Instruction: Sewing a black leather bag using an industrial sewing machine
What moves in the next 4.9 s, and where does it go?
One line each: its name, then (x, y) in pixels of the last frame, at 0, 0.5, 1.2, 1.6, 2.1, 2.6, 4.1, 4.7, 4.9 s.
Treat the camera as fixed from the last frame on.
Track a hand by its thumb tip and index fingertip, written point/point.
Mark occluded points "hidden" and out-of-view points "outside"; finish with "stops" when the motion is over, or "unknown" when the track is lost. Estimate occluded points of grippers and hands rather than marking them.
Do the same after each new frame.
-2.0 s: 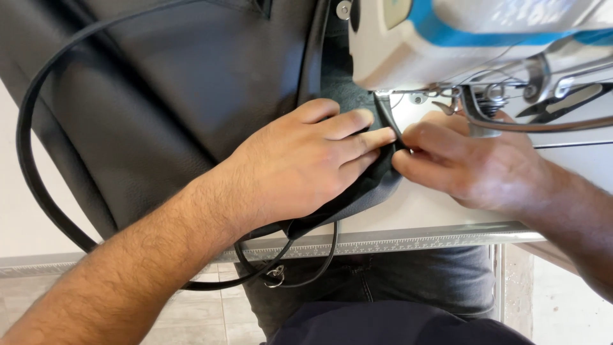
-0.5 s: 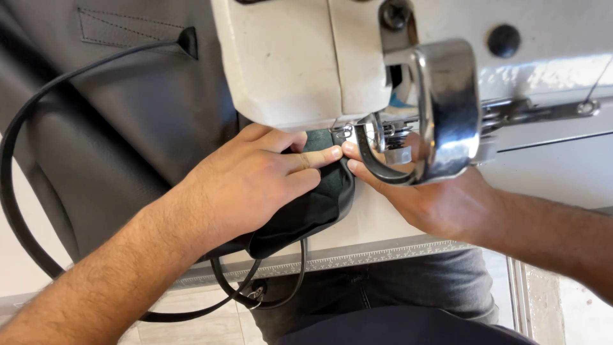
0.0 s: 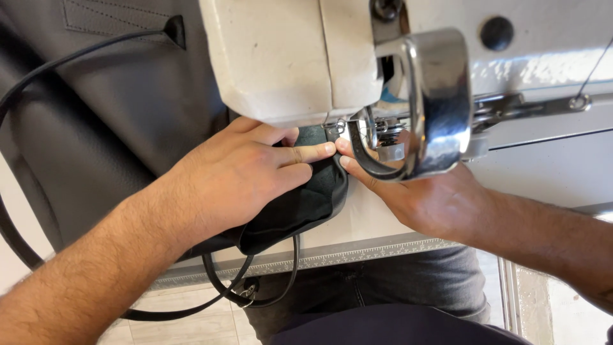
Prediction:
black leather bag: (129, 115) (126, 113) (126, 104) (131, 95) (130, 91) (127, 79) (141, 158) (132, 143) (101, 119)
left hand: (276, 182)/(291, 183) (276, 178)/(283, 177) (275, 171)/(285, 170) (276, 166)/(292, 164) (278, 161)/(298, 156) (283, 147)/(287, 146) (333, 235)/(330, 195) (294, 194)/(287, 185) (248, 172)/(235, 148)
right hand: (368, 168)/(346, 150) (379, 164)/(342, 156) (360, 157)/(338, 152) (361, 158)/(338, 148) (357, 152)/(335, 142) (353, 149)/(331, 136) (344, 161)/(349, 173) (349, 164)/(339, 169) (345, 186)/(331, 180)

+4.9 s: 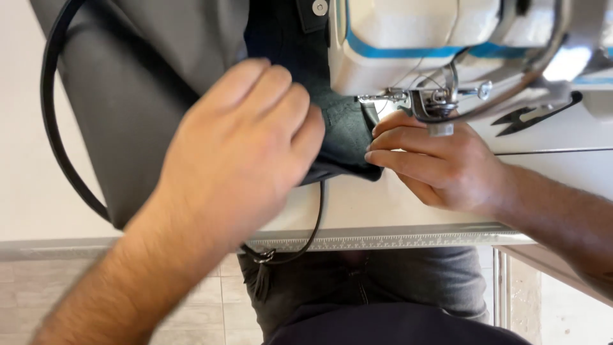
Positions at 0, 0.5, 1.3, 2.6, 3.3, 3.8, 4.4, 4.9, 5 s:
black leather bag: (182, 67) (184, 70) (101, 113) (23, 154) (119, 55) (116, 42) (122, 83) (162, 129) (162, 129)
left hand: (301, 136)/(295, 110) (259, 169)/(199, 130) (243, 198)/(240, 200) outside/(8, 194) outside outside (331, 189)/(346, 149) (337, 207)/(350, 174) (339, 211)/(348, 178)
right hand: (385, 163)/(372, 156) (383, 143)/(384, 131) outside unknown

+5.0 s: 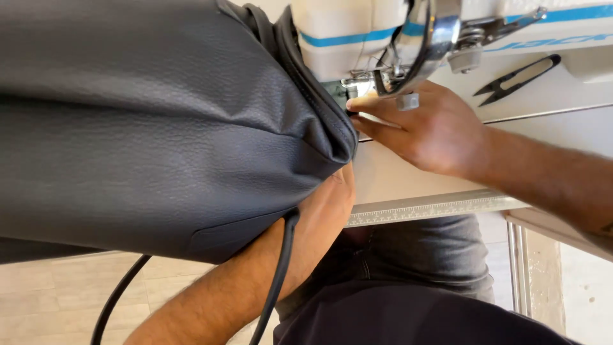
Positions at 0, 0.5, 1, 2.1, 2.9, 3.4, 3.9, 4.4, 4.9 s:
black leather bag: (168, 129) (148, 129) (150, 104) (192, 135) (185, 126) (180, 120) (168, 97) (162, 86) (167, 83)
left hand: (338, 192)/(345, 160) (328, 182)/(324, 124) (320, 123)/(327, 94) (283, 125)/(288, 107) (323, 149)/(335, 132) (326, 147)/(339, 130) (310, 151)/(331, 124) (300, 145)/(322, 114) (304, 145)/(325, 119)
right hand: (363, 130)/(356, 117) (366, 129)/(354, 124) (373, 133)/(347, 130) (357, 113)/(349, 125) (368, 131)/(352, 127) (378, 129)/(352, 128) (370, 134)/(352, 130) (361, 135)/(347, 131) (371, 133)/(349, 123)

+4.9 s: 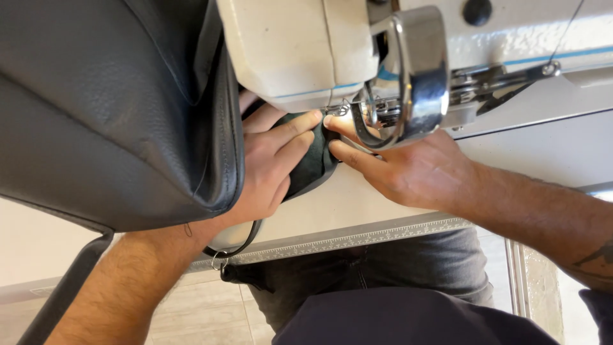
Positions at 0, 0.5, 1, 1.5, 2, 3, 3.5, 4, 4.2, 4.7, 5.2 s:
black leather bag: (120, 110) (112, 125) (123, 128) (140, 124) (136, 120) (106, 127) (143, 136) (256, 121) (252, 123) (175, 138) (131, 139)
left hand: (286, 166)/(306, 137) (294, 166)/(322, 139) (290, 166)/(326, 133) (300, 179)/(321, 134) (289, 178)/(309, 132) (334, 165)/(325, 144) (336, 163)/(324, 130) (300, 168)/(286, 142) (295, 169)/(284, 146) (314, 174)/(312, 158) (328, 192)/(320, 134)
right hand: (358, 147)/(333, 139) (354, 150)/(334, 135) (357, 145)/(334, 135) (351, 151)/(334, 136) (353, 146)/(337, 138) (352, 124)/(325, 117) (364, 120)/(336, 117) (373, 93)/(392, 117) (368, 101)/(395, 127) (362, 136)/(342, 117) (356, 137)/(335, 123)

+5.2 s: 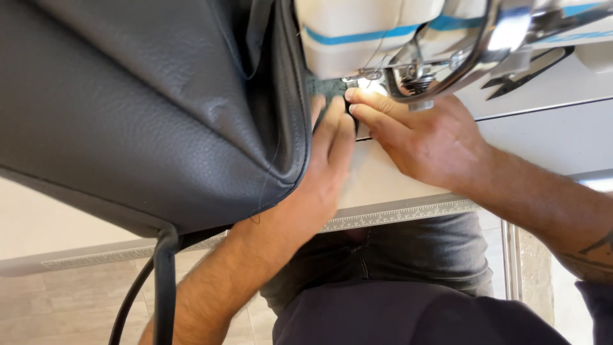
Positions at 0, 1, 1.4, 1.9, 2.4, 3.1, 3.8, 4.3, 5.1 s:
black leather bag: (158, 110) (174, 118) (179, 119) (179, 124) (179, 118) (159, 111) (183, 78) (156, 104) (172, 122)
left hand: (346, 173)/(344, 113) (338, 165)/(339, 93) (340, 166)/(339, 92) (339, 164)/(339, 87) (339, 164)/(336, 87) (335, 171)/(338, 156) (320, 171)/(325, 170) (320, 157)/(327, 167) (349, 148)/(336, 142)
right hand: (376, 119)/(356, 104) (367, 128)/(352, 104) (367, 127)/(353, 105) (369, 124)/(354, 103) (367, 125)/(353, 97) (359, 135)/(347, 121) (351, 132)/(342, 135) (358, 140)/(348, 138) (371, 105)/(354, 108)

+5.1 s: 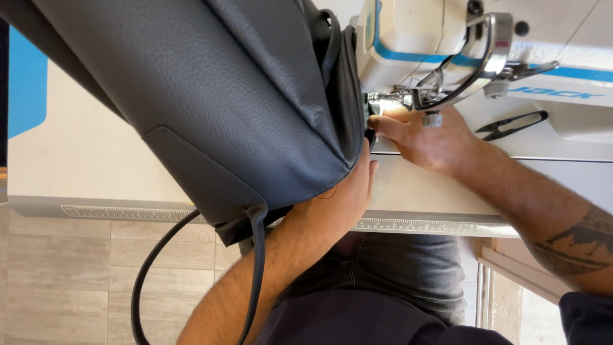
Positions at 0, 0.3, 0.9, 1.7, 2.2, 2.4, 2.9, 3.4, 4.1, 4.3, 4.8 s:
black leather bag: (230, 101) (227, 99) (218, 98) (217, 103) (219, 114) (222, 111) (223, 111) (235, 96) (226, 86) (230, 89) (234, 95)
left hand: (370, 145)/(361, 139) (372, 135)/(354, 108) (376, 138)/(359, 148) (375, 134)/(367, 126) (360, 139)/(361, 133) (361, 139)/(364, 139) (371, 154)/(362, 148) (357, 148)/(365, 145) (348, 151)/(363, 136) (351, 146)/(359, 145) (349, 144)/(355, 148)
right hand: (387, 125)/(373, 125) (393, 129)/(377, 127) (392, 131)/(384, 127) (380, 121)/(382, 127) (387, 136)/(380, 131) (391, 133)/(373, 126) (397, 137)/(372, 129) stops

